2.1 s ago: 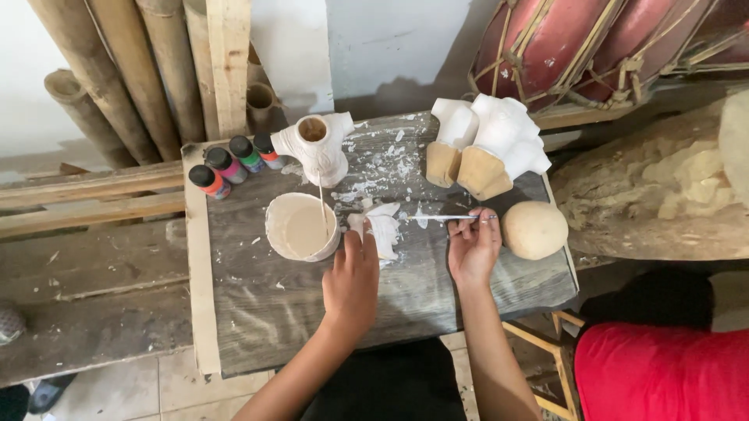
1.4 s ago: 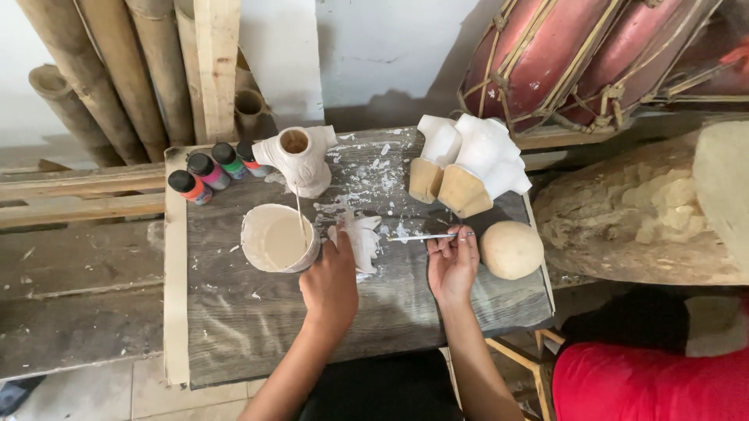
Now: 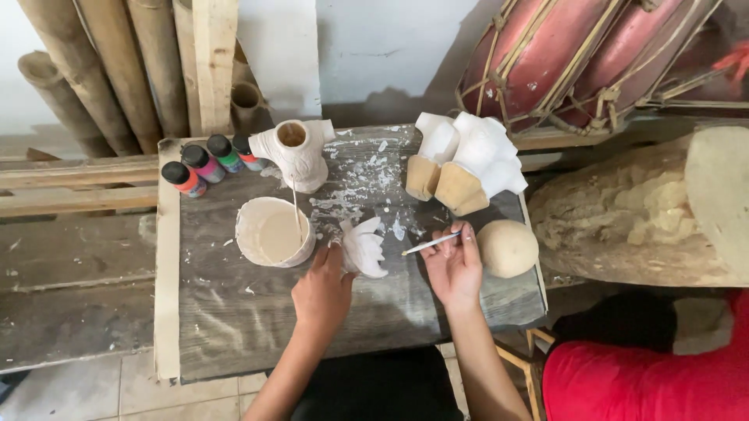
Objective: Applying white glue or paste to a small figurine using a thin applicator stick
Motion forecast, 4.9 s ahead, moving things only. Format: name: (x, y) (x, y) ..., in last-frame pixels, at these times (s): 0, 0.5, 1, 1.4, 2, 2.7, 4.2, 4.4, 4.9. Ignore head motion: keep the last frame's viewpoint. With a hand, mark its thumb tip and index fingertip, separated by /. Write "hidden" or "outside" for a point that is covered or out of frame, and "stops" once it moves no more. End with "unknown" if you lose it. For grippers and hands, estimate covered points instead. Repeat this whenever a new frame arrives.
thin white applicator brush: (434, 242) (463, 237) (470, 241) (437, 245) (422, 253) (400, 267) (406, 268) (412, 264) (413, 258)
small white figurine piece: (364, 247) (385, 239) (381, 239) (374, 242) (365, 246) (351, 254) stops
left hand: (353, 278)/(337, 247) (371, 263)/(355, 239) (368, 268)/(353, 236) (360, 270)/(350, 236) (357, 282)/(333, 245) (354, 305)/(324, 272) (367, 291)/(335, 234) (367, 290)/(336, 231) (360, 283)/(338, 230)
right hand: (467, 228)/(456, 232) (506, 227)/(492, 229) (514, 237)/(505, 242) (468, 242)/(452, 246) (453, 251)/(437, 255) (427, 270)/(412, 271) (430, 268)/(414, 270) (440, 264)/(422, 267) (442, 254)/(426, 258)

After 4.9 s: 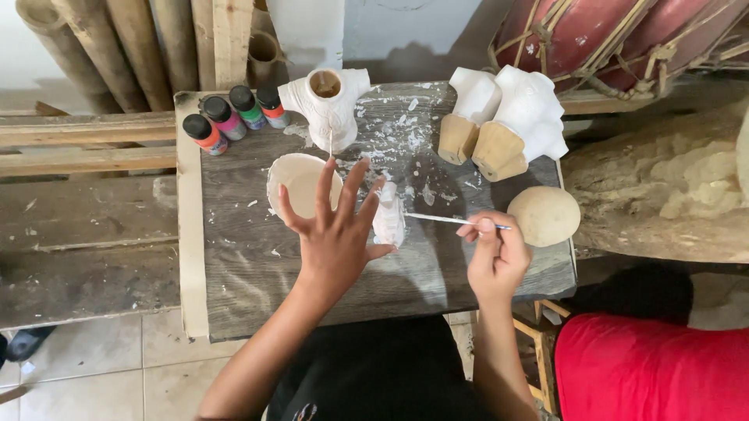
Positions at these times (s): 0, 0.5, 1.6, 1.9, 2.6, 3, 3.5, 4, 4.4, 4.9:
thin white applicator brush: (456, 221) (445, 229) (446, 232) (439, 236) (432, 236) (438, 235) (446, 241) (451, 247) (452, 244) (435, 245)
right hand: (489, 217)/(470, 221) (475, 227)/(458, 232) (467, 230)/(449, 233) (456, 232)/(439, 237) (445, 229)/(431, 235) (456, 230)/(442, 236) (472, 237)/(453, 243) (484, 250)/(465, 254) (482, 245)/(463, 249) (449, 238)/(436, 246)

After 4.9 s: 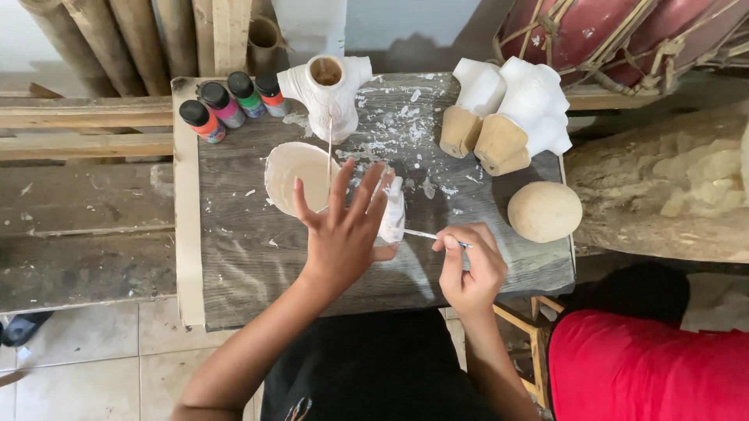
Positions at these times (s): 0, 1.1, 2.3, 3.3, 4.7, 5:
thin white applicator brush: (435, 237) (450, 235) (442, 252) (476, 234) (472, 223) (471, 210)
small white figurine piece: (392, 209) (391, 208) (389, 207) (381, 210) (377, 191) (375, 190)
left hand: (388, 237)/(385, 183) (380, 233)/(378, 183) (382, 224)/(376, 180) (373, 247)/(360, 192) (381, 248)/(380, 218) (378, 249)/(364, 210)
right hand: (450, 231)/(436, 238) (480, 231)/(462, 238) (460, 254)/(445, 258) (510, 237)/(490, 240) (509, 225)/(489, 228) (513, 212)/(492, 216)

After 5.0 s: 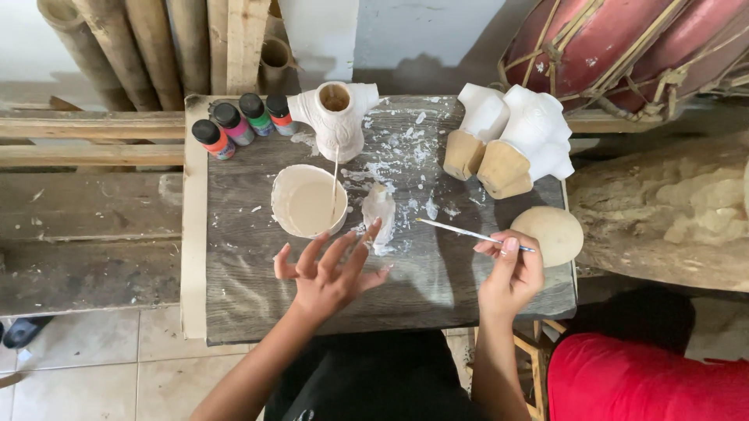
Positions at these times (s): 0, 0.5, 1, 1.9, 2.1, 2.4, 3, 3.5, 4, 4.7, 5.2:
thin white applicator brush: (474, 234) (413, 198) (434, 207) (453, 228) (464, 210) (344, 190) (379, 190) (405, 191) (447, 221) (456, 229) (453, 233)
small white figurine piece: (379, 213) (369, 211) (375, 210) (380, 217) (377, 223) (377, 231) (376, 230) stops
left hand: (381, 271)/(368, 233) (376, 263)/(360, 227) (369, 257)/(361, 228) (375, 272)/(375, 252) (373, 278)/(371, 263) (364, 291)/(372, 285) (367, 294)/(367, 274) (364, 288)/(369, 270) (369, 288)/(376, 255) (365, 286)/(376, 263) (363, 288)/(376, 260)
right hand: (515, 238)/(494, 240) (437, 195)/(422, 200) (456, 201)/(440, 212) (486, 224)/(467, 230) (506, 213)/(487, 211) (360, 185)/(348, 183) (306, 205)/(316, 215) (432, 176)/(419, 182) (484, 200)/(470, 212) (495, 215)/(480, 225) (495, 219)/(481, 227)

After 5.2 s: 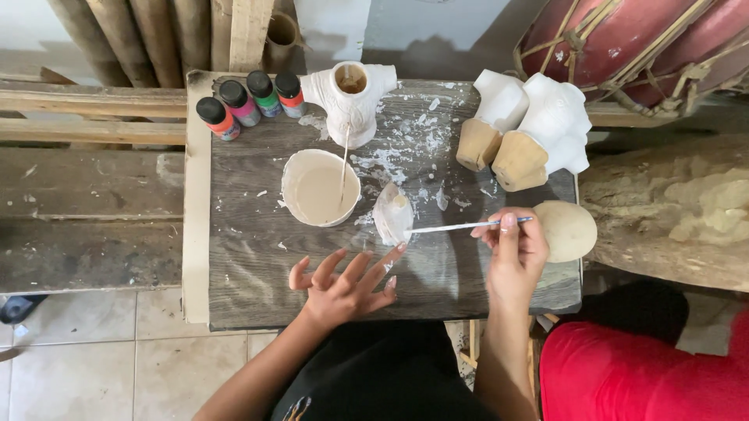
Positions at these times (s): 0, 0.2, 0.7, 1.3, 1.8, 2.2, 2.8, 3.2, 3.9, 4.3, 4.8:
thin white applicator brush: (468, 226) (463, 218) (464, 221) (450, 209) (460, 220) (452, 219) (466, 217) (435, 220) (448, 239) (455, 224) (456, 216)
left hand: (376, 280)/(391, 251) (377, 279)/(389, 252) (377, 280)/(388, 248) (385, 280)/(392, 250) (385, 281)/(387, 256) (389, 280)/(392, 250) (390, 282)/(394, 250) (391, 283)/(396, 250) (391, 285)/(404, 252) (391, 284)/(405, 251) (398, 284)/(395, 258)
right hand: (513, 214)/(498, 221) (509, 209)/(493, 215) (511, 209)/(492, 217) (487, 199)/(470, 204) (501, 207)/(484, 215) (488, 207)/(471, 211) (507, 199)/(494, 204) (455, 217)/(443, 222) (479, 239)/(459, 242) (494, 225)/(474, 229) (491, 215)/(472, 221)

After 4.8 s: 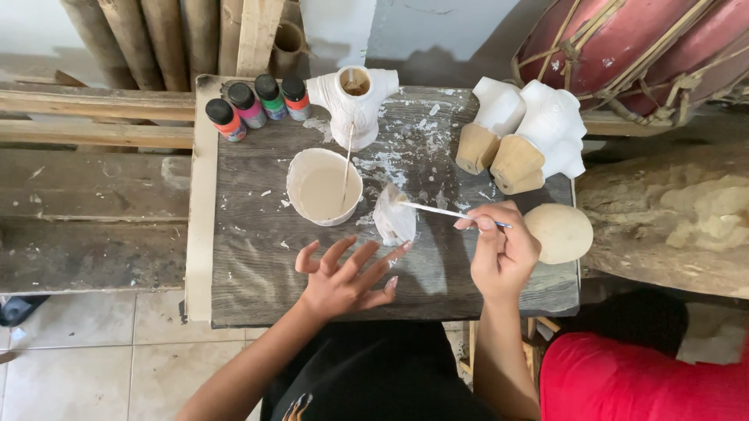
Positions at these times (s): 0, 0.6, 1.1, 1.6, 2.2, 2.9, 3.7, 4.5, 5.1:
thin white applicator brush: (454, 214) (447, 205) (449, 203) (455, 201) (465, 206) (360, 190) (347, 183) (456, 189) (454, 199)
small white figurine piece: (394, 215) (396, 206) (396, 205) (396, 204) (394, 204) hidden hidden (389, 202) (392, 200)
left hand: (397, 281)/(395, 255) (393, 266)/(379, 246) (393, 261)/(378, 242) (390, 261)/(379, 239) (380, 254)/(375, 240) (371, 251)/(379, 236) (367, 254)/(380, 238) (370, 251)/(378, 235) (374, 250)/(389, 229)
right hand: (488, 213)/(469, 219) (475, 203)/(459, 209) (472, 209)/(457, 208) (487, 207)/(470, 208) (509, 217)/(496, 216) (368, 184)/(360, 177) (361, 176)/(350, 178) (504, 183)/(494, 187) (493, 201)/(475, 206)

